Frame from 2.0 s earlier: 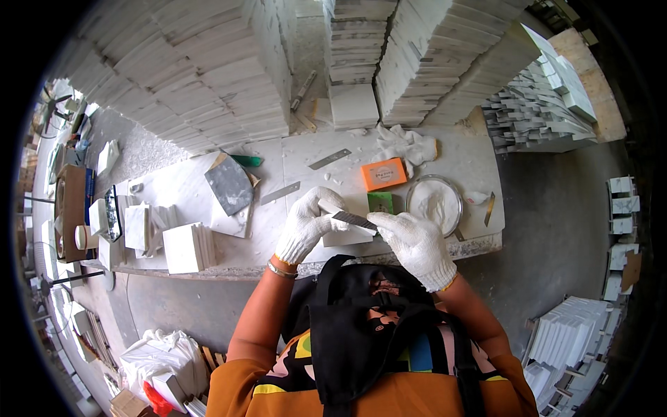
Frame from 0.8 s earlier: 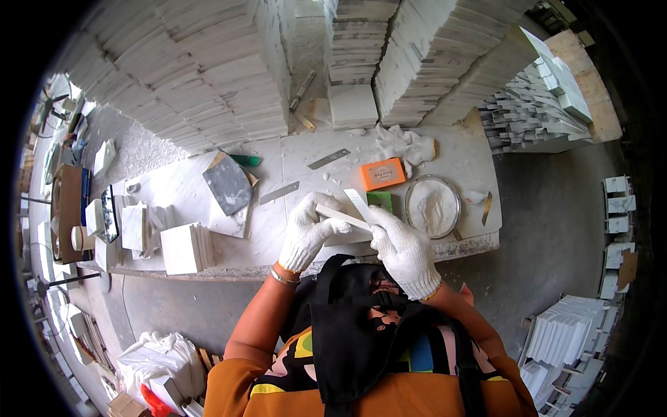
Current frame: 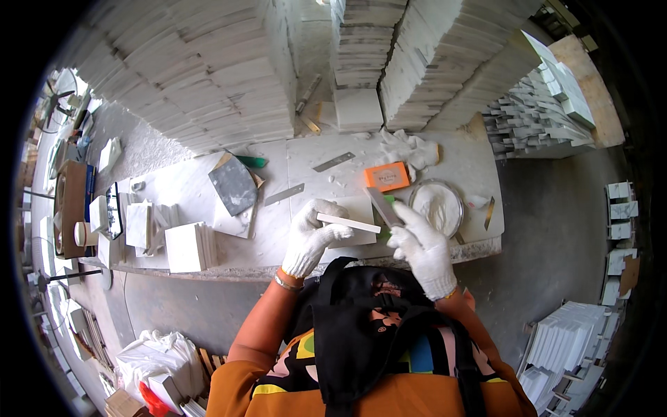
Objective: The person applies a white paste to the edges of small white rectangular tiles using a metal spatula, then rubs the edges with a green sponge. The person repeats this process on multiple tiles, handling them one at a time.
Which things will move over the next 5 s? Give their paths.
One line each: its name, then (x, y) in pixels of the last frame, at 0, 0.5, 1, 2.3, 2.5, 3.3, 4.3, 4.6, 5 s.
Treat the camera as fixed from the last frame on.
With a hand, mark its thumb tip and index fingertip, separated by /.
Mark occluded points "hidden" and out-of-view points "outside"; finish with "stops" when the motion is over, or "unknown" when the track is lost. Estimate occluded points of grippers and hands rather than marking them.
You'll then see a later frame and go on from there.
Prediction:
white square tile: (349, 223) (359, 227) (357, 254) (350, 212) stops
metal spatula blade: (382, 206) (401, 205) (360, 276) (350, 218) (360, 226) (356, 209) (363, 208) (368, 209) (398, 201)
left hand: (349, 230)/(338, 216) (334, 208)/(339, 199) (363, 218)/(381, 217) (350, 220)/(349, 209) (350, 222)/(346, 210) (351, 224)/(345, 212) (349, 224)/(347, 211) (351, 224)/(348, 212) (345, 200)/(345, 189)
right hand: (397, 233)/(395, 207) (407, 231)/(400, 216) (378, 261)/(373, 250) (376, 215)/(365, 204) (384, 222)/(372, 211) (383, 226)/(376, 207) (383, 229)/(380, 207) (384, 231)/(382, 208) (403, 231)/(406, 200)

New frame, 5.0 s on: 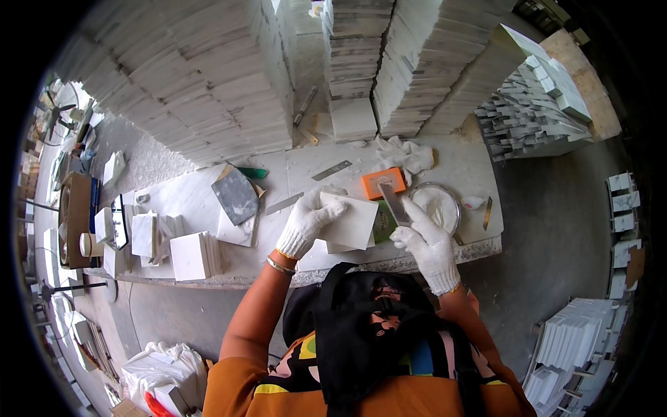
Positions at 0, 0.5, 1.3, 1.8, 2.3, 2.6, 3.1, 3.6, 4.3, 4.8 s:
white square tile: (349, 221) (369, 236) (370, 241) (401, 260) (407, 256) (410, 236) (358, 237) (345, 231) (352, 226) (353, 227)
metal spatula blade: (394, 204) (404, 234) (436, 225) (437, 241) (438, 234) stops
left hand: (343, 206)/(343, 196) (354, 206)/(363, 207) (353, 215)/(361, 212) (406, 231)/(413, 231) (412, 242)/(424, 240) (402, 233)/(409, 223) (352, 227)/(346, 216) (339, 222)/(322, 200) (359, 247)/(338, 204) (348, 254)/(346, 203)
right hand: (400, 233)/(401, 203) (414, 251)/(414, 229) (445, 236)/(445, 222) (429, 264)/(421, 208) (434, 242)/(424, 213) (427, 218)/(420, 208) (445, 213)/(439, 205) (398, 238)/(394, 208) (381, 255)/(375, 222) (375, 258)/(376, 229)

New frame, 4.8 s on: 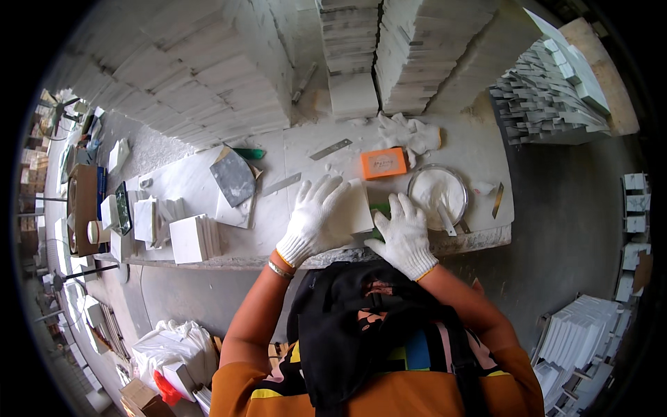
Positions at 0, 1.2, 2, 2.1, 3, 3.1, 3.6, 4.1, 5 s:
white square tile: (351, 210) (363, 218) (364, 217) (363, 216) (366, 227) stops
green sponge block: (380, 213) (386, 222) (389, 215) (390, 214) (401, 242) (399, 243) (400, 239) (386, 221) (391, 211)
left hand: (346, 237)/(344, 184) (351, 243)/(366, 198) (349, 243)/(365, 198) (350, 243)/(365, 197) (336, 251)/(385, 217) (331, 248)/(386, 222) (350, 239)/(376, 198) (355, 255)/(360, 201) (356, 254)/(362, 201)
right hand: (375, 242)/(377, 211) (382, 238)/(396, 206) (382, 236)/(397, 204) (384, 233)/(398, 202) (410, 246)/(411, 221) (408, 248)/(409, 221) (405, 245)/(410, 220) (383, 230)/(405, 200) (385, 217)/(403, 195)

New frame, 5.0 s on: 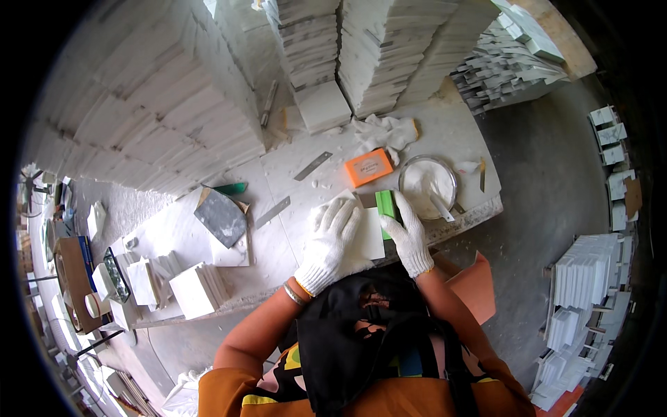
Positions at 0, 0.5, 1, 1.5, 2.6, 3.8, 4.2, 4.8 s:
white square tile: (364, 235) (364, 234) (361, 238) (363, 234) (377, 239) (381, 247) stops
left hand: (363, 263)/(358, 210) (365, 262)/(358, 209) (364, 262)/(357, 209) (359, 255)/(360, 207) (372, 262)/(331, 191) (370, 248)/(372, 231) (377, 251)/(376, 236) (374, 243)/(380, 230)
right hand: (383, 220)/(394, 194) (391, 221)/(397, 198) (376, 236)/(391, 202) (389, 227)/(400, 204) (402, 232)/(391, 219) (428, 213)/(418, 199) (378, 217)/(388, 190) (415, 226)/(410, 211)

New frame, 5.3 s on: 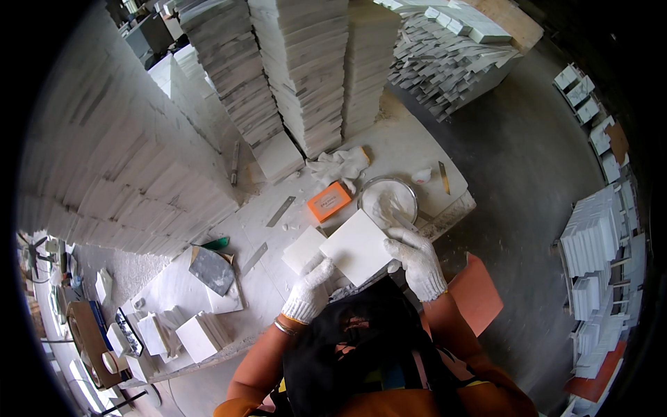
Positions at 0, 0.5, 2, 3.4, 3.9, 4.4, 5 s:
white square tile: (357, 247) (363, 244) (360, 227) stops
metal spatula blade: hidden (419, 217) (397, 210) (401, 211) (405, 207) (402, 208) (397, 204)
left hand: (330, 260)/(341, 247) (355, 248)/(355, 234) (351, 230)/(350, 218) (356, 229)/(358, 219) (359, 233)/(358, 222) (360, 229)/(360, 220) (355, 229)/(355, 218)
right hand: (388, 242)/(380, 236) (417, 222)/(426, 211) (411, 215)/(408, 210) (419, 220)/(414, 214) (423, 216)/(419, 210) (421, 216)/(417, 210) (416, 214)/(412, 207)

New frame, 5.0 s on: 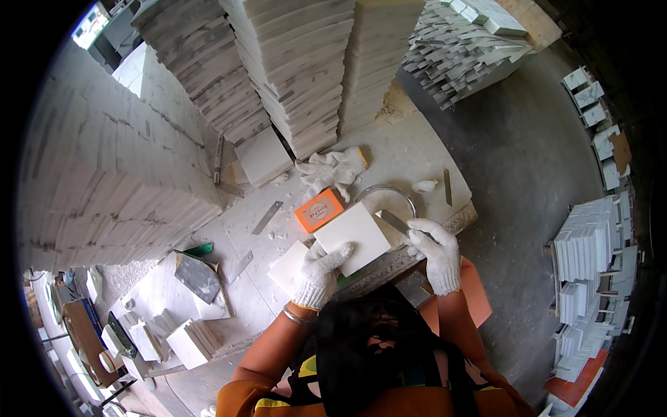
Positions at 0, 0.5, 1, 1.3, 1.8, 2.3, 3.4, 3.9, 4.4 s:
small white glue bottle: (424, 186) (424, 186) (424, 186) (424, 186) (424, 186) (424, 186) (416, 218) (406, 230) (404, 230)

